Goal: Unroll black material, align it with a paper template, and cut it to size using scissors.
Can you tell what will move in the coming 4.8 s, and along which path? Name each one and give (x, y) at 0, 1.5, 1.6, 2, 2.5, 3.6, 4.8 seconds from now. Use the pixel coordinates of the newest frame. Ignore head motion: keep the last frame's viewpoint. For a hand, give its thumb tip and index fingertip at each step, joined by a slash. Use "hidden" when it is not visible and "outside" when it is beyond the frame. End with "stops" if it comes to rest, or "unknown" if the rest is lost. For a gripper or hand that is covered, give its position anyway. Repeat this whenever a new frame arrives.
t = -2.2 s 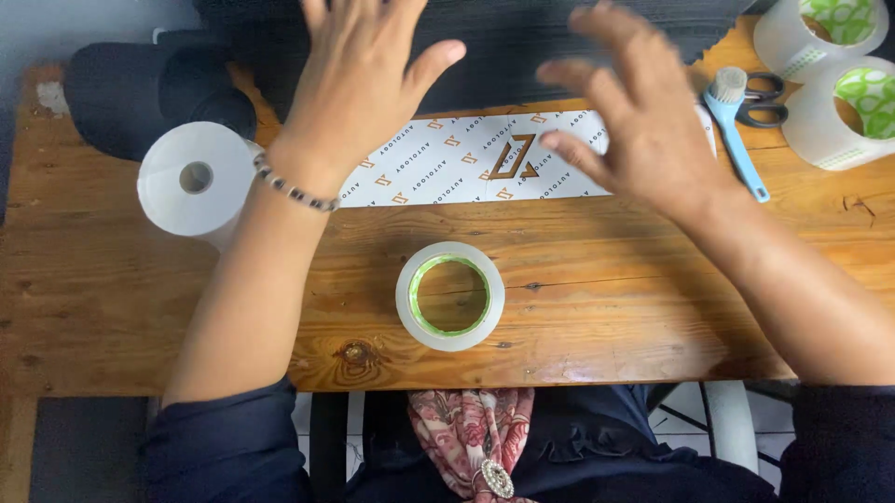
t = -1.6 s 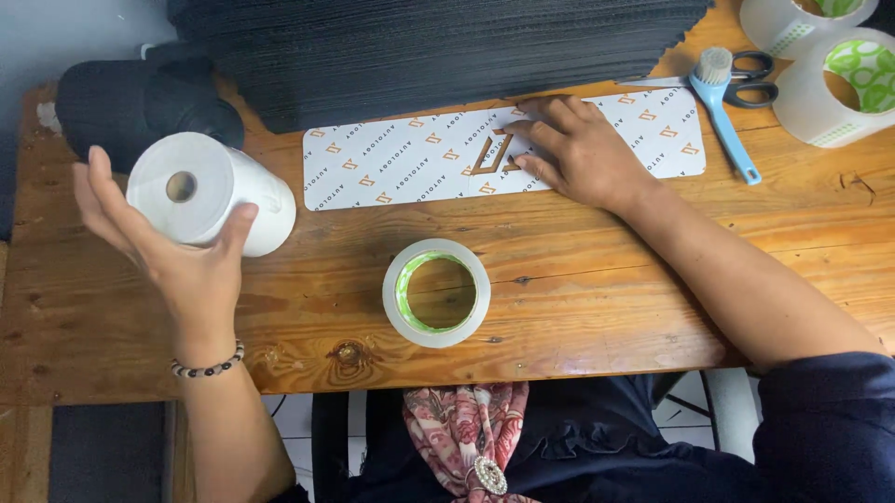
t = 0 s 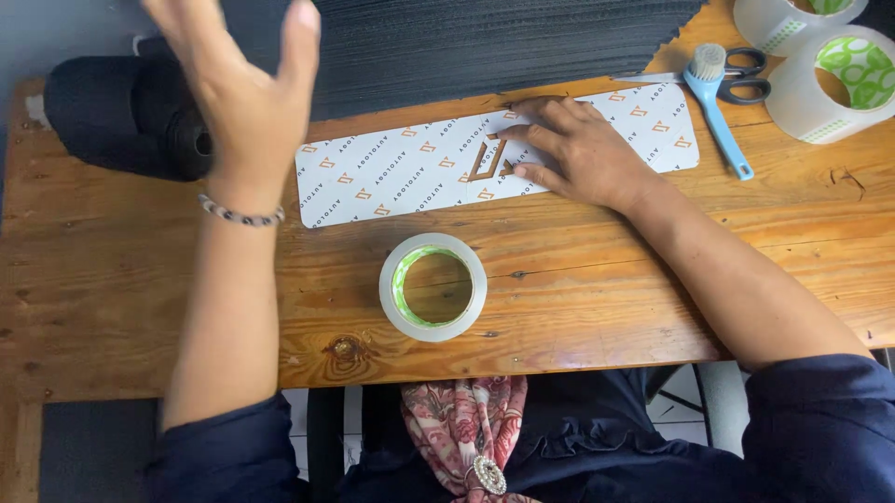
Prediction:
roll of black material: (133, 116) (133, 116) (133, 116) (133, 116) (145, 117) (171, 136) (213, 143)
white printed template with black back and logo cutout: (496, 155) (480, 157) stops
left hand: (298, 8)/outside (389, 147)/(399, 131) (387, 146)/(399, 133) (168, 88)/(197, 83) (203, 149)/(74, 67) (203, 176)/(115, 98) (353, 201)/(364, 180)

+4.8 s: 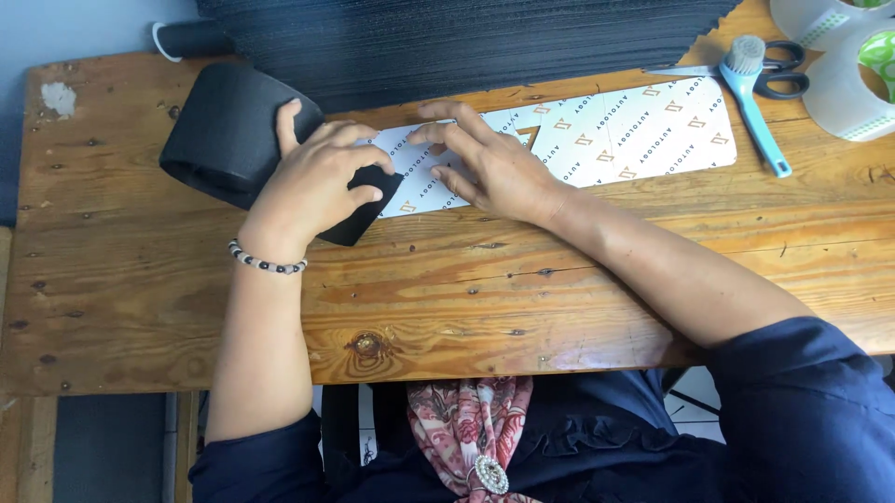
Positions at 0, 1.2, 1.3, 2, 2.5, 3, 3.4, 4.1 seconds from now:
roll of black material: (235, 134) (197, 191) (216, 182) (225, 194) (165, 190) (224, 206) (225, 236) (243, 275)
left hand: (375, 195)/(386, 174) (371, 176)/(347, 169) (384, 169)/(360, 158) (293, 181)/(278, 111) (256, 100)/(220, 74) (251, 145)/(194, 88) (256, 180)/(227, 117) (234, 213)/(143, 134)
right hand: (434, 171)/(414, 143) (417, 188)/(406, 144) (412, 192)/(400, 143) (454, 109)/(437, 95) (518, 58)/(501, 35) (628, 50)/(624, 36) (626, 49)/(620, 44) (637, 44)/(629, 33)

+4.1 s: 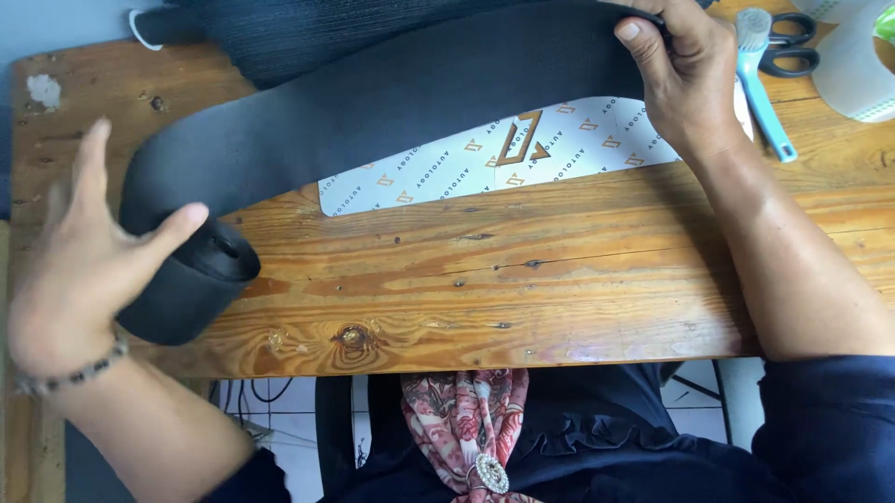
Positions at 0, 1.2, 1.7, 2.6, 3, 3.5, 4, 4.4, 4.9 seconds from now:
roll of black material: (185, 277) (161, 218) (175, 234) (171, 233) (172, 232) (181, 229) stops
white printed template with black back and logo cutout: (526, 142) (526, 142) (526, 142) (526, 142) (526, 142) (526, 142) (526, 142) (523, 148) (525, 212)
left hand: (204, 208)/(107, 128) (190, 228)/(49, 197) (204, 298)/(112, 257) (374, 86)/(371, 83) (460, 75)/(444, 42) (445, 94)/(473, 94) (410, 90)/(461, 60) (393, 89)/(442, 37) (396, 86)/(443, 46)
right hand: (619, 19)/(611, 6) (667, 36)/(634, 22) (635, 37)/(623, 14) (604, 39)/(584, 53) (605, 36)/(583, 49) (588, 46)/(599, 81) (564, 81)/(552, 71) (561, 150)/(551, 73) (563, 178)/(567, 171)

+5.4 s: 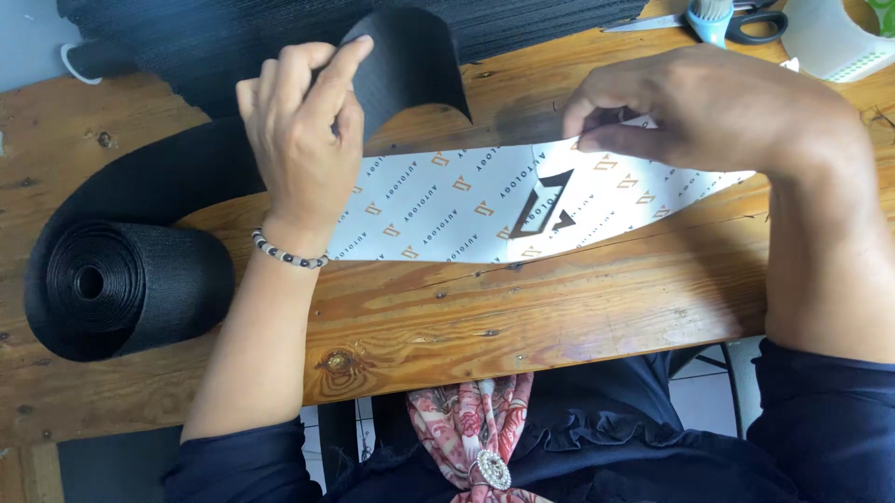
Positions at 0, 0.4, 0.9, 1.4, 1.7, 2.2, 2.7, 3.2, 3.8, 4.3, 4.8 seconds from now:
roll of black material: (133, 285) (134, 284) (135, 285) (123, 290) (118, 280) (145, 282) (146, 279) (150, 274) (146, 244) (131, 230) (124, 240)
white printed template with black back and logo cutout: (545, 203) (573, 203) (559, 275) (554, 249) (535, 184) (532, 213) (514, 166) (510, 153) (389, 97) (384, 108) (380, 108)
left hand: (335, 89)/(368, 43) (341, 92)/(376, 51) (331, 87)/(362, 53) (290, 69)/(318, 37) (287, 76)/(322, 50) (356, 109)/(393, 71) (444, 148)/(439, 131) (440, 132)/(424, 137) (315, 85)/(301, 91) (299, 109)/(286, 105) (304, 108)/(279, 79)
right hand: (595, 141)/(574, 139) (608, 128)/(605, 124) (566, 330)/(565, 290) (512, 322)/(481, 227) (519, 254)/(483, 173) (510, 211)/(501, 153) (512, 150)/(499, 99) (554, 83)/(547, 79) outside/(658, 9) (614, 77)/outside (617, 56)/(635, 40)

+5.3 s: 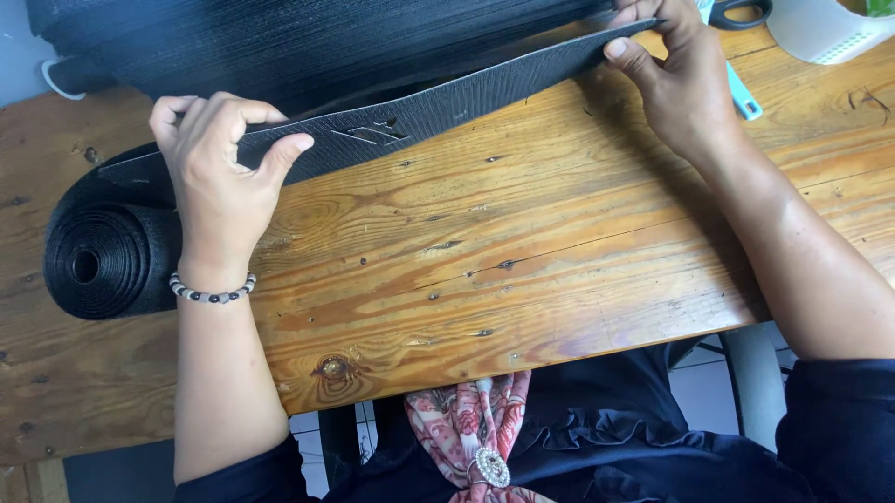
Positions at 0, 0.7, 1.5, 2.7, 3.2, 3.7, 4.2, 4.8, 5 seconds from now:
white printed template with black back and logo cutout: (380, 131) (387, 112) (384, 110) (383, 109) (380, 110) (383, 109) (384, 110) stops
left hand: (317, 132)/(276, 130) (276, 117)/(243, 121) (258, 115)/(247, 119) (253, 110)/(246, 116) (250, 108)/(245, 113) (254, 108)/(249, 115) (260, 113)/(248, 115) (263, 114)/(248, 120) (268, 115)/(252, 122)
right hand: (607, 40)/(619, 28) (622, 42)/(619, 20) (624, 39)/(621, 22) (628, 44)/(638, 41) (628, 50)/(652, 49) (626, 43)/(634, 54) (632, 42)/(639, 54) (639, 32)/(644, 41) (646, 28)/(647, 42)

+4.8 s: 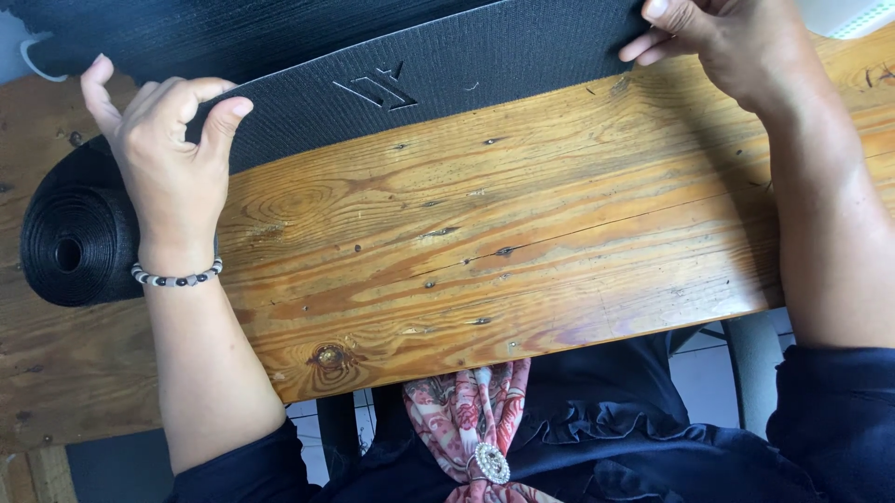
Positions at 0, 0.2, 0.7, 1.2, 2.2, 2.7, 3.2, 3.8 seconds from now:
roll of black material: (84, 247) (83, 247) (87, 248) (84, 247) (63, 220) stops
white printed template with black back and logo cutout: (379, 88) (383, 87) (385, 86) (393, 84) (461, 63) (467, 57) (441, 77) (432, 82)
left hand: (249, 93)/(235, 101) (255, 95)/(238, 103) (257, 92)/(236, 106) (255, 94)/(235, 99) (217, 121)/(195, 108) (209, 119)/(182, 112) (181, 114)/(158, 107) (167, 110)/(155, 108)
right hand: (647, 3)/(652, 14) outside/(655, 15) (656, 1)/(649, 21) (674, 4)/(660, 31) outside unknown

